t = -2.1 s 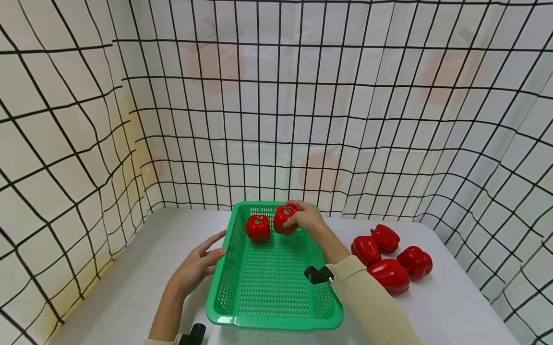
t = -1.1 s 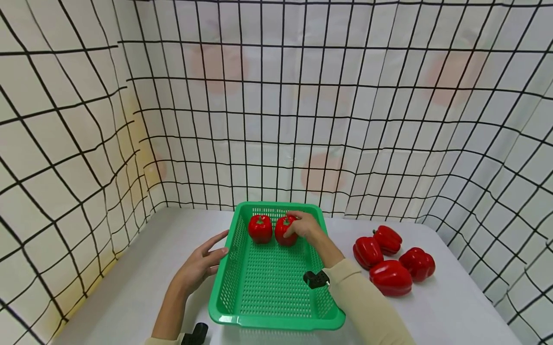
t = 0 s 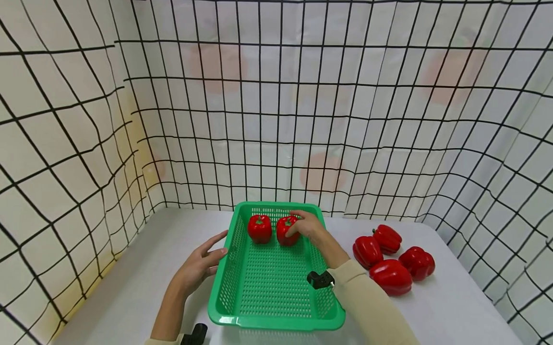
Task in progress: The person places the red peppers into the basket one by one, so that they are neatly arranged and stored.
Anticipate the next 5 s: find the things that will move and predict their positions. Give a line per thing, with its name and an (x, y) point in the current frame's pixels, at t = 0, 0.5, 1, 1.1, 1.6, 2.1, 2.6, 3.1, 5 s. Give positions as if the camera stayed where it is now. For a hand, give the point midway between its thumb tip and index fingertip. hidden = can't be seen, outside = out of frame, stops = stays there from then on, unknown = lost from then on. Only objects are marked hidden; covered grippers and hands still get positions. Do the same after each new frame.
right hand: (292, 222) (305, 209) (337, 207) (343, 208) (376, 215) (406, 226) (417, 243) (415, 253) unknown

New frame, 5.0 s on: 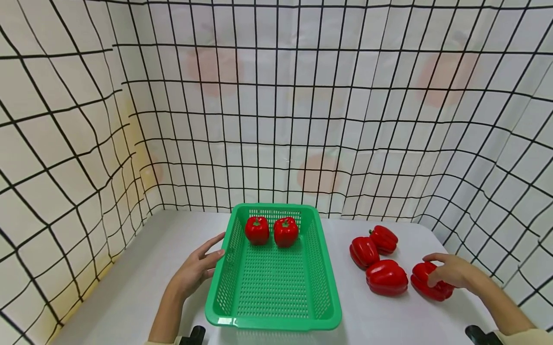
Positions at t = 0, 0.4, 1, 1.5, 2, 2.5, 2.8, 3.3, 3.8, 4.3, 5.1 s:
red bell pepper: hidden hidden (428, 284) (428, 284) (426, 270) (418, 249) (401, 241) (368, 234) (333, 227) (298, 225) (272, 232)

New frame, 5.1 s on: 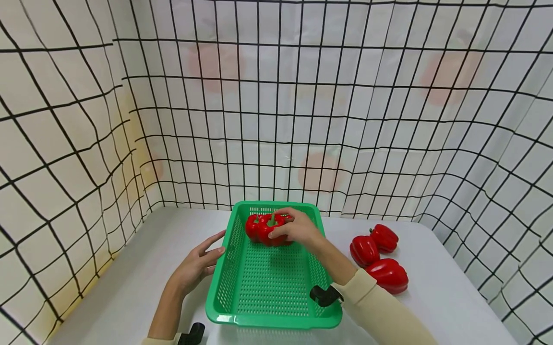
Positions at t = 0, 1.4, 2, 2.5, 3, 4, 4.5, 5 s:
red bell pepper: (273, 230) (257, 242) (256, 248) (256, 252) stops
right hand: (275, 223) (261, 237) (261, 243) (261, 247) (261, 249) (260, 249) (262, 249) (277, 244)

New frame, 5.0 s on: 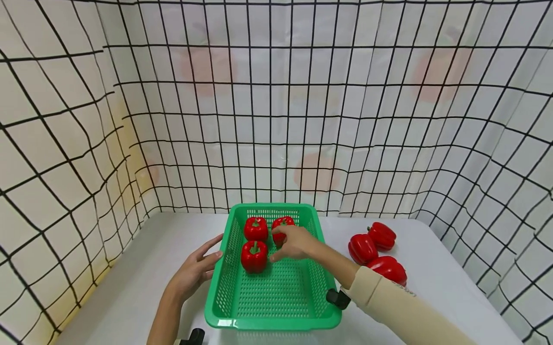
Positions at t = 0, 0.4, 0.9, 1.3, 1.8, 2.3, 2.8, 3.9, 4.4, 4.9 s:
right hand: (275, 245) (295, 239) (328, 238) (356, 234) (385, 233) (400, 240) (403, 248) (395, 261) (395, 262) (390, 260)

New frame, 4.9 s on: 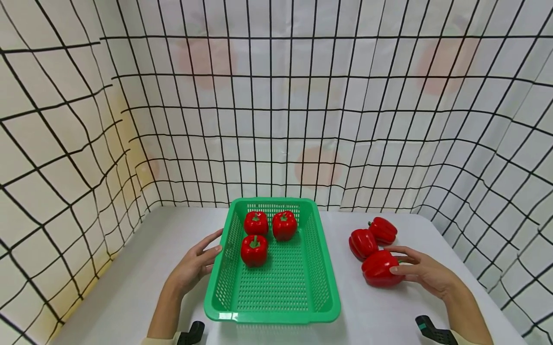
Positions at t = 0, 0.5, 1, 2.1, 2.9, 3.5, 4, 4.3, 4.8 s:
right hand: (391, 256) (388, 258) (388, 259) (391, 253) (382, 257) (378, 260) (379, 260) stops

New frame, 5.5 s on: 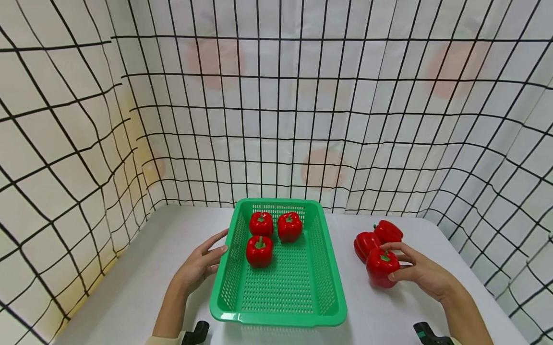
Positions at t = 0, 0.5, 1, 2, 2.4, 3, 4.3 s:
large red bell pepper: (383, 266) (380, 263) (372, 250) (345, 230) (327, 224) (309, 231) (294, 244)
right hand: (387, 261) (385, 257) (379, 246) (352, 226) (335, 219) (316, 227) (301, 242)

